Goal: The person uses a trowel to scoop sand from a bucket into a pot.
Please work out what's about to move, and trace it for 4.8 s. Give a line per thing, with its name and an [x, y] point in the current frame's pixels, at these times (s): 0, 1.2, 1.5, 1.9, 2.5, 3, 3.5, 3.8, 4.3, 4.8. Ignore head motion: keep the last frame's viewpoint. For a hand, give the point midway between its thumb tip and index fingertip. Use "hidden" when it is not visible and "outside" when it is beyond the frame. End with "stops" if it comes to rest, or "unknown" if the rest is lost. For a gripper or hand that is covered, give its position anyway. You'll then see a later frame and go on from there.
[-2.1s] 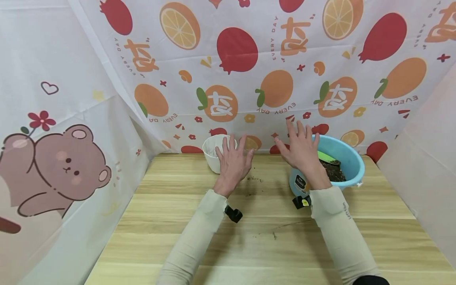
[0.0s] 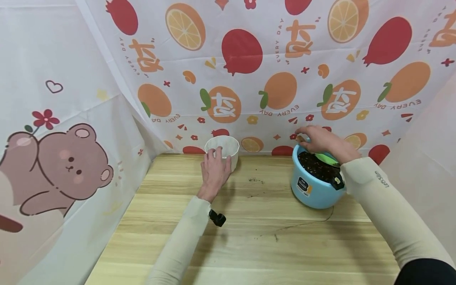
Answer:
green trowel with wooden handle: [324, 158] [331, 147] [336, 148] [346, 149] [349, 153] [351, 157] [351, 160] stops
white plastic pot: [223, 151] [223, 151] [223, 151] [225, 152] [225, 153] [228, 154] stops
left hand: [213, 153] [202, 152] [203, 152] [204, 154] [205, 156] [207, 157] [209, 158] [209, 157] [208, 152] [205, 151]
right hand: [286, 139] [317, 125] [328, 123] [345, 125] [355, 130] [360, 134] [358, 147] [355, 153] [353, 162] [353, 160]

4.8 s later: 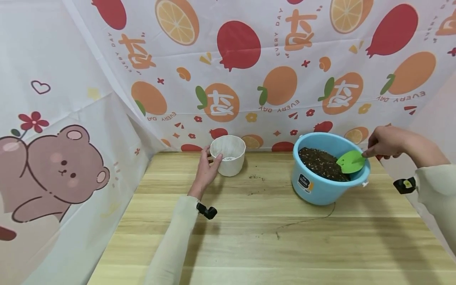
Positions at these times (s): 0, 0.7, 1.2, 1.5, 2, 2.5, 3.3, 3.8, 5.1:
green trowel with wooden handle: [354, 161] [356, 158] [353, 159] [352, 160] [347, 162] [345, 163] [341, 164] stops
right hand: [356, 157] [359, 154] [357, 157] [355, 158] [350, 161] [347, 163] [342, 164] [339, 166] [336, 167]

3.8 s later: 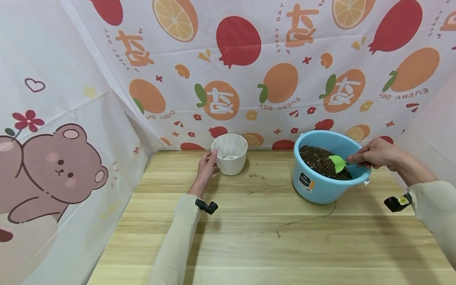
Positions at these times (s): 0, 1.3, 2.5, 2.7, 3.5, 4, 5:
green trowel with wooden handle: [341, 163] [339, 163] [342, 162] [343, 160] [342, 153] [344, 151] [335, 144]
right hand: [341, 165] [338, 166] [348, 166] [348, 165] [349, 158] [348, 155] [341, 148]

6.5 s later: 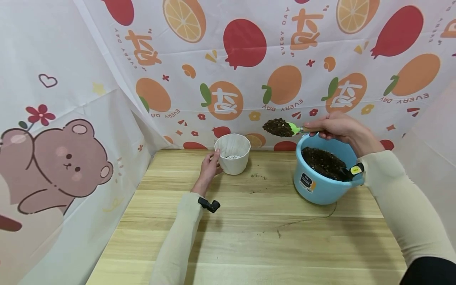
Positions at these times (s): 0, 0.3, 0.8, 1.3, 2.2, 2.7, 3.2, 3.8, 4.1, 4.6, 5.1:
green trowel with wooden handle: [291, 128] [284, 128] [271, 130] [257, 134] [249, 137] [246, 140] [246, 141] [245, 141] [245, 142] [242, 144] [242, 146]
right hand: [294, 129] [285, 127] [271, 129] [257, 131] [247, 136] [244, 138] [244, 141] [243, 140] [241, 142] [239, 144] [237, 147]

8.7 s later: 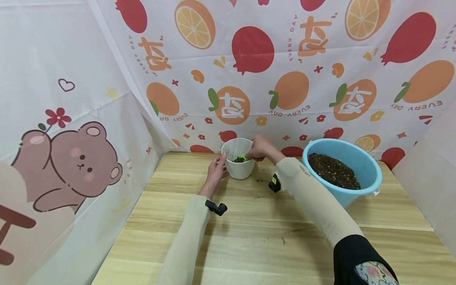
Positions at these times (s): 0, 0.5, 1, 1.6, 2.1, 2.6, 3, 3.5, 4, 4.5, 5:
green trowel with wooden handle: [243, 158] [242, 158] [242, 157] [243, 157] [244, 156] [245, 154] [245, 154] [245, 153] [246, 152] [246, 150] [250, 146]
right hand: [238, 159] [237, 157] [237, 157] [239, 156] [239, 155] [240, 153] [240, 152] [241, 150] [245, 149] [247, 148] [251, 146]

